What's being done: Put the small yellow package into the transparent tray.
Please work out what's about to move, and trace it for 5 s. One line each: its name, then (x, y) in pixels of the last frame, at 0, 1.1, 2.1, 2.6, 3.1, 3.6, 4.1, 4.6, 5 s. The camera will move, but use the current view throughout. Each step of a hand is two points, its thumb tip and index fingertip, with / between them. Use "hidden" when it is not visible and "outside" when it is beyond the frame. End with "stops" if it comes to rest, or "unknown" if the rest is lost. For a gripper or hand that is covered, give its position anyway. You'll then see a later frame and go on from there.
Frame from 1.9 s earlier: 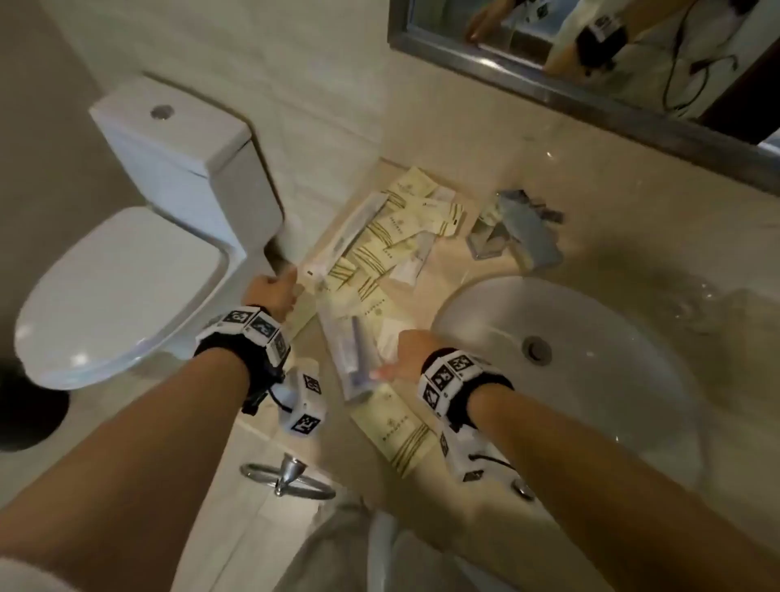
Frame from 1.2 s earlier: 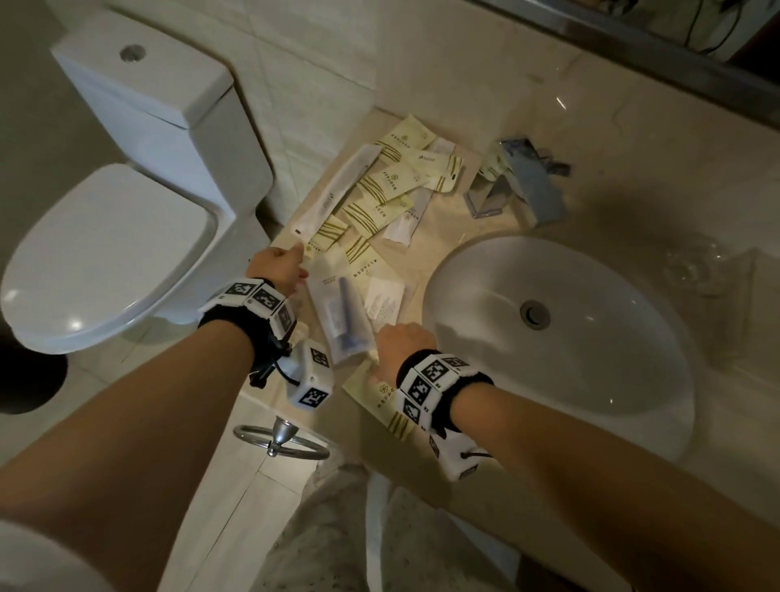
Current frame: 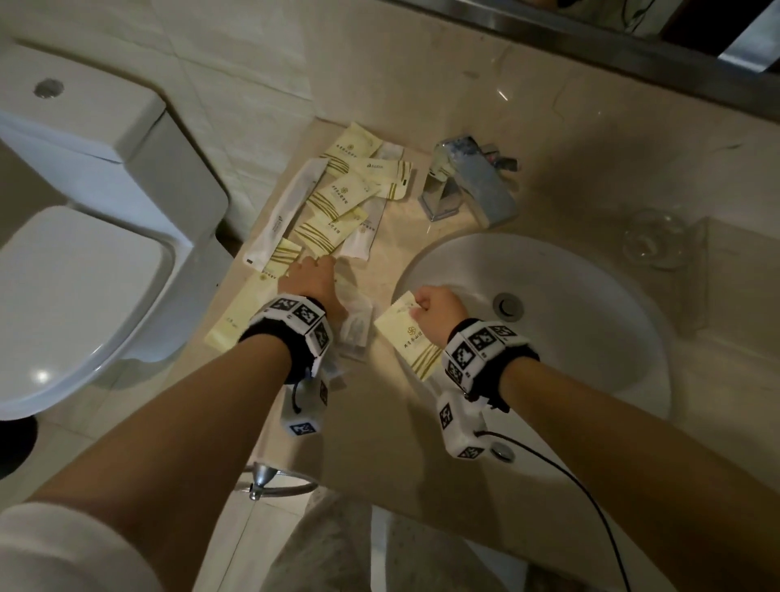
small yellow striped packet: (408, 333) (376, 278) (498, 250) (718, 334) (726, 316) (739, 312) (764, 338) (751, 348) (768, 376)
small yellow striped packet: hidden (304, 225) (446, 249) (669, 327) (692, 316) (710, 312) (734, 335) (727, 345) (747, 371)
translucent razor pouch: (331, 360) (310, 364) (310, 364) hidden hidden hidden hidden hidden hidden
transparent tray: hidden hidden (772, 312) (772, 312) (772, 312) outside outside outside outside
left hand: (343, 310)/(329, 267) (305, 240)/(288, 223) (480, 252)/(473, 233) (688, 333)/(676, 303) (704, 315)/(684, 294) (715, 311)/(697, 291) (735, 334)/(719, 311) (722, 343)/(706, 317) (737, 368)/(722, 340)
right hand: (412, 307)/(409, 307) (391, 252)/(393, 255) (519, 229)/(517, 227) outside/(744, 370) outside/(745, 353) outside/(767, 334) outside/(751, 357) (775, 411)/(751, 402) (768, 455)/(758, 450)

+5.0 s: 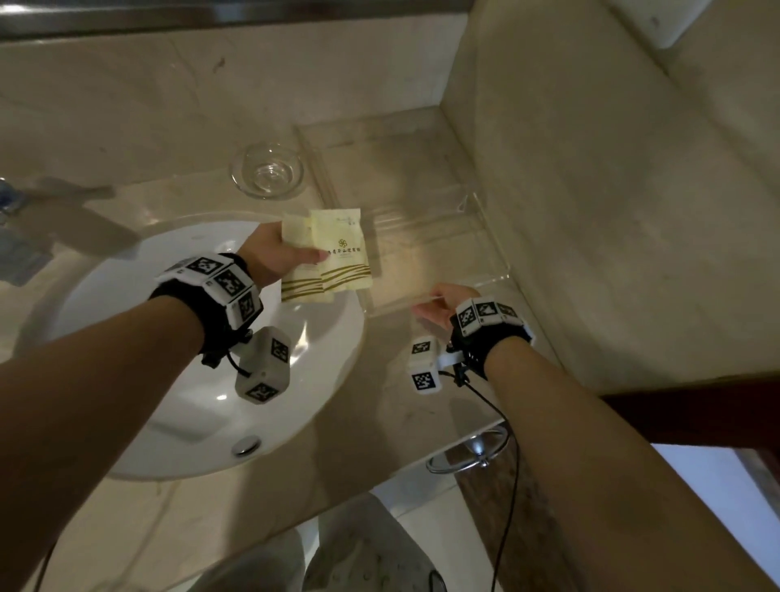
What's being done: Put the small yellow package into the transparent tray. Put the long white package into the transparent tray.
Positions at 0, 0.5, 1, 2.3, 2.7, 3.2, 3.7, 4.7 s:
small yellow striped packet: (341, 249) (359, 242) (395, 252) (374, 238) stops
small yellow striped packet: (300, 262) (317, 249) (292, 247) (402, 222) (450, 240) (442, 230) (451, 226) (451, 226)
left hand: (328, 255)/(321, 235) (347, 247)/(340, 227) (314, 233)/(302, 224) (378, 215)/(381, 207) (367, 217)/(373, 212) (321, 216)/(324, 214) (116, 206)/(113, 205) outside
right hand: (428, 291)/(423, 292) (370, 245)/(371, 261) (400, 266)/(401, 274) (415, 236)/(422, 237) (453, 256)/(449, 261) (445, 229)/(439, 250) (201, 154)/(197, 184) outside

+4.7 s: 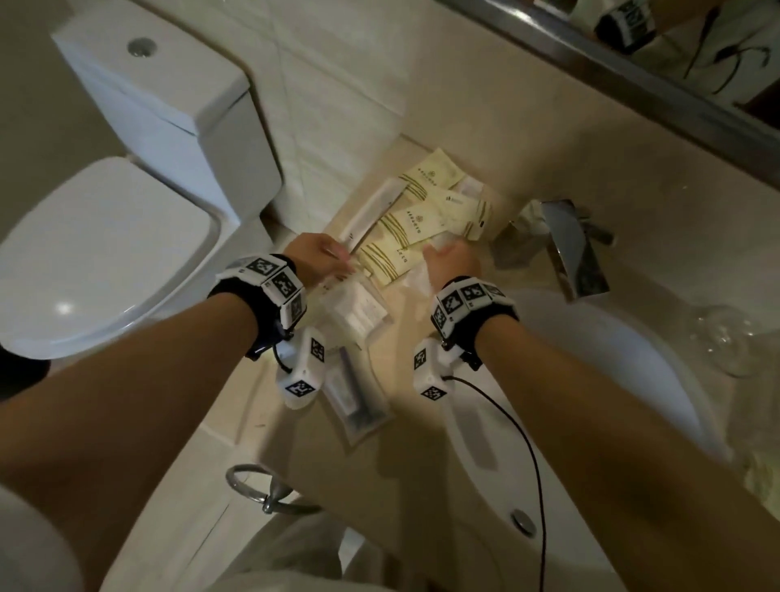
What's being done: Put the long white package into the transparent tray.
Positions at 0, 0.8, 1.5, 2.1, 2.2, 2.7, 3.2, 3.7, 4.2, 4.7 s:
small yellow striped packet: (413, 223) (420, 196) outside outside outside outside stops
small yellow striped packet: (388, 256) (400, 249) (649, 254) outside outside (757, 447) outside outside outside outside
left hand: (354, 269)/(347, 263) (394, 235)/(384, 228) (630, 254)/(652, 247) outside outside (769, 456)/outside outside outside outside (516, 288)/(523, 299)
right hand: (429, 244)/(436, 253) (419, 221)/(418, 221) (778, 260)/outside outside outside outside/(768, 524) outside outside outside (599, 222)/(601, 267)

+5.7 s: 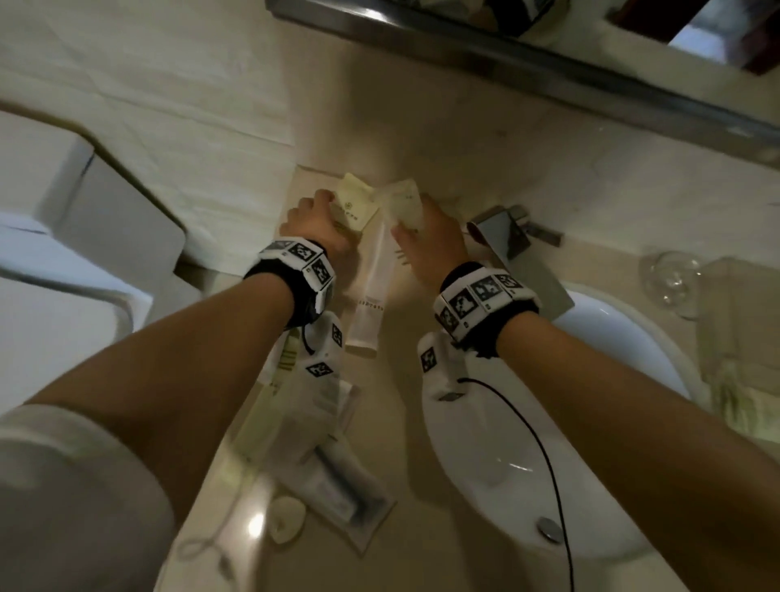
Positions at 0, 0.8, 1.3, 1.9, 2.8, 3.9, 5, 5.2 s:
small yellow striped packet: (403, 212) (460, 203) (741, 267) outside (778, 427) stops
small yellow striped packet: (353, 201) (385, 184) (595, 206) (767, 350) outside outside hidden hidden
long white package: (311, 313) (311, 313) (311, 313) (311, 313) (311, 313) (311, 313) (311, 313) (292, 311)
left hand: (359, 234)/(330, 198) (372, 171)/(382, 141) (595, 192)/(617, 180) outside outside (754, 366)/(766, 354) (288, 342)/(294, 337) (278, 352)/(254, 335)
right hand: (395, 220)/(401, 201) (475, 167)/(461, 196) outside/(760, 273) outside outside outside (393, 282)/(392, 324) (373, 296)/(377, 306)

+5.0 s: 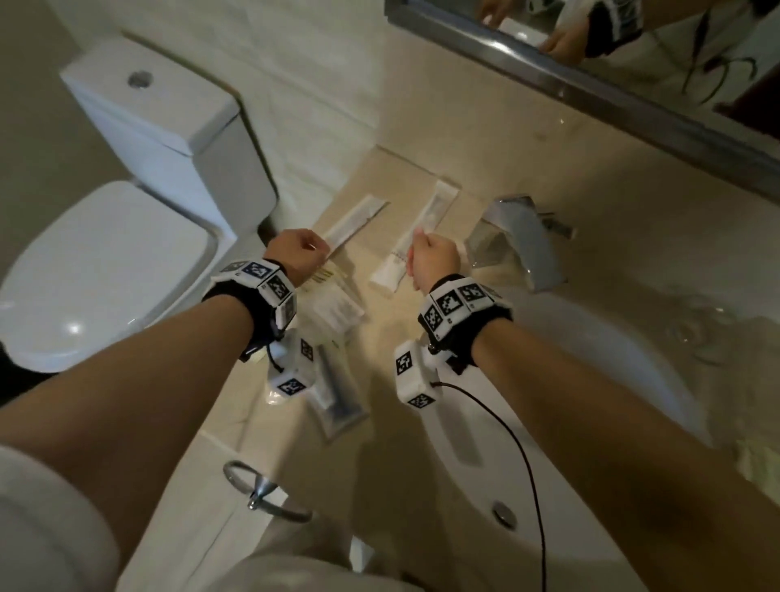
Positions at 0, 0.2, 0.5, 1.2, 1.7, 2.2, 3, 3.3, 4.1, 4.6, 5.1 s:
long yellow striped packet: (319, 277) (319, 277) (319, 277) (319, 277) (329, 262) (282, 254) (308, 221) (387, 172) outside outside (776, 450)
long yellow striped packet: hidden hidden hidden hidden (318, 301) (316, 291) (355, 262) (427, 229) outside outside outside
long white package: (349, 227) (336, 238) (339, 234) (335, 242) (342, 231) (342, 231) (342, 231) (342, 231) (342, 231) hidden hidden
left hand: (324, 253)/(330, 254) (314, 265)/(301, 251) (319, 270)/(305, 244) (289, 267)/(281, 254) (332, 271)/(321, 272) (287, 258)/(283, 260) (310, 228)/(316, 195) (422, 185)/(415, 187) outside outside outside
right hand: (418, 229)/(406, 258) (400, 247)/(403, 260) (394, 248)/(408, 246) (335, 279)/(344, 274) (368, 224)/(365, 229) (320, 299)/(331, 262) (394, 212)/(389, 214) (469, 165)/(469, 164) outside outside outside

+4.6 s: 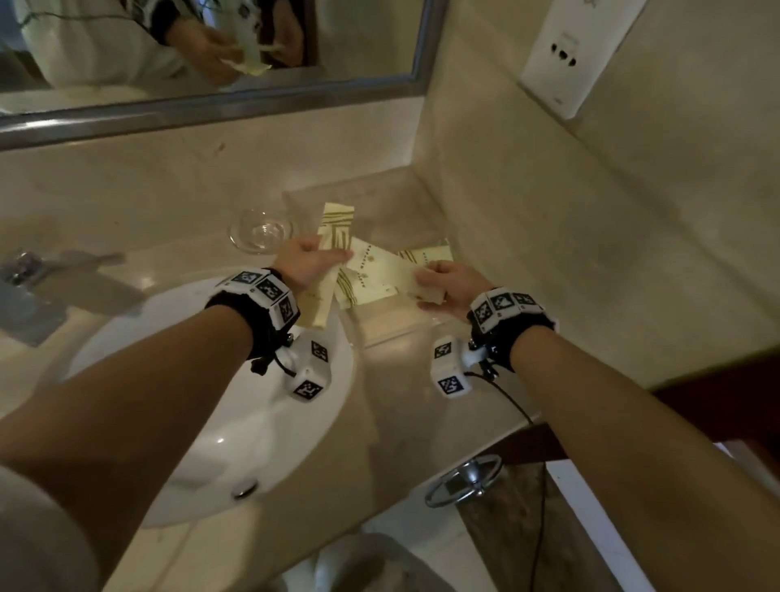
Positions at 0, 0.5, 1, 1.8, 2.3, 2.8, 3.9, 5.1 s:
long yellow striped packet: (327, 264) (294, 274) (300, 278) (366, 259) (383, 303) (395, 303) (398, 308) (365, 299)
long yellow striped packet: (390, 270) (397, 305) (391, 308) (377, 313) (377, 313) (377, 313) hidden hidden
left hand: (355, 255)/(350, 256) (309, 247)/(315, 263) (308, 276)/(301, 241) (345, 238)/(340, 232) (341, 302)/(336, 301) (346, 297)/(342, 300) (369, 327)/(360, 315) (57, 381)/(22, 396)
right hand: (411, 275)/(415, 278) (433, 281)/(429, 277) (429, 277)/(442, 276) (390, 292)/(387, 294) (426, 304)/(426, 304) (443, 287)/(444, 286) (431, 279)/(428, 287) (65, 364)/(89, 381)

